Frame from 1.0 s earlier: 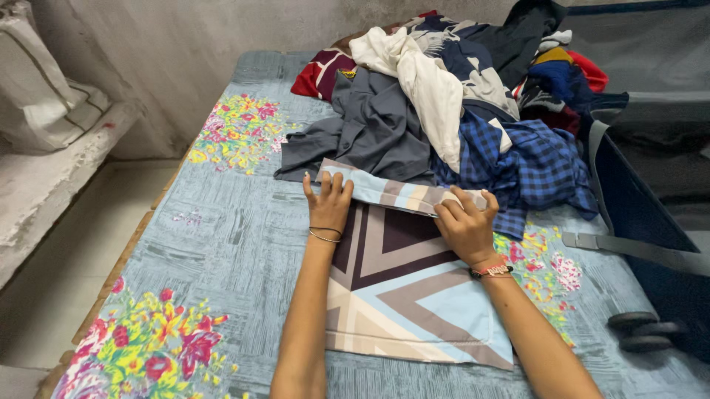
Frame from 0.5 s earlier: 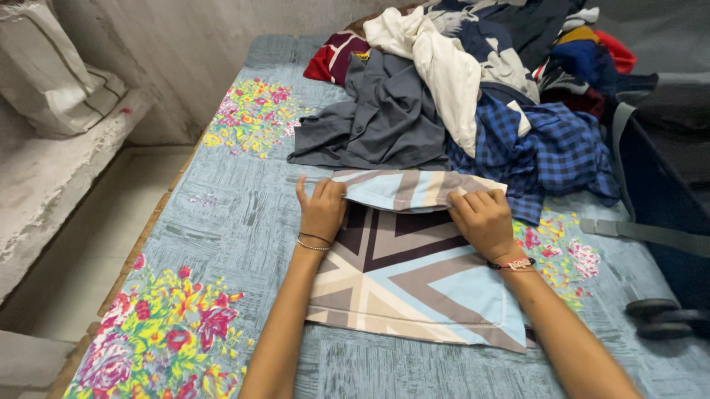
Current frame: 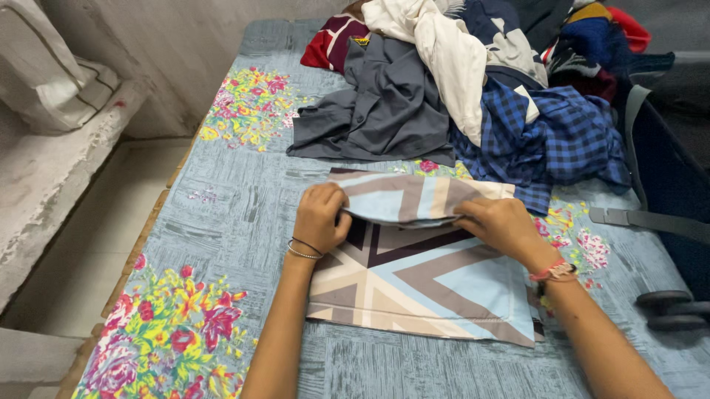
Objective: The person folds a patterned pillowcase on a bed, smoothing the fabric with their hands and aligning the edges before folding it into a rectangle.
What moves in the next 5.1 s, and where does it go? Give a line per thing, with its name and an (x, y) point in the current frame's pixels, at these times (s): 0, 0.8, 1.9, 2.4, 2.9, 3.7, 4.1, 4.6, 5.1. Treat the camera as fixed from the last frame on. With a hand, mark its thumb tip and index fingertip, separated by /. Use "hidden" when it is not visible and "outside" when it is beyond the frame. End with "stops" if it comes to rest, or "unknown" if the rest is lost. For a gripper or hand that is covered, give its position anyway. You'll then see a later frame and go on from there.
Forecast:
geometric patterned pillowcase: (413, 253) (413, 263) (401, 213) (409, 213) (391, 216) (395, 214) (393, 217) (393, 215) (390, 212)
left hand: (346, 212)/(342, 205) (321, 267)/(329, 267) (312, 172)/(299, 171) (343, 191)/(334, 180) (452, 224)/(442, 231) (460, 223)/(462, 213) (468, 239)/(470, 223) (459, 221)/(462, 209) (422, 209)/(426, 200)
right hand: (458, 224)/(461, 213) (473, 312)/(468, 300) (479, 157)/(484, 151) (488, 182)/(488, 171) (491, 187)/(486, 184) (476, 170)/(462, 178) (477, 167)/(472, 156) (472, 177)/(475, 158) (464, 173)/(470, 146)

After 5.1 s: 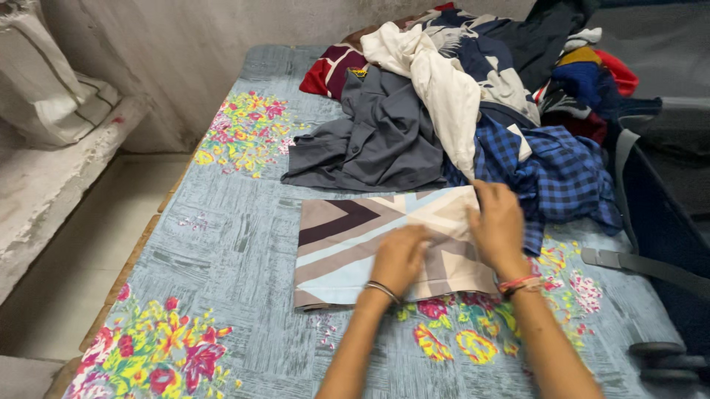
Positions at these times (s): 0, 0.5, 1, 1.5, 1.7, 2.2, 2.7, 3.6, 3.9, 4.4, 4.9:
left hand: (423, 247)/(427, 237) (343, 241)/(319, 219) (381, 222)/(367, 199) (330, 223)/(313, 202) (322, 227)/(308, 205) (310, 249)/(295, 230) (311, 256)/(303, 275) (312, 264)/(307, 265) (307, 273)/(309, 239) (308, 285)/(316, 269) (332, 242)/(336, 237)
right hand: (466, 211)/(472, 184) (427, 234)/(442, 205) (396, 229)/(406, 195) (447, 213)/(473, 194) (447, 219)/(468, 196) (406, 246)/(412, 216) (346, 288)/(349, 257) (498, 270)/(478, 252) (502, 281)/(480, 255) (513, 285)/(486, 259) (484, 245)/(470, 226)

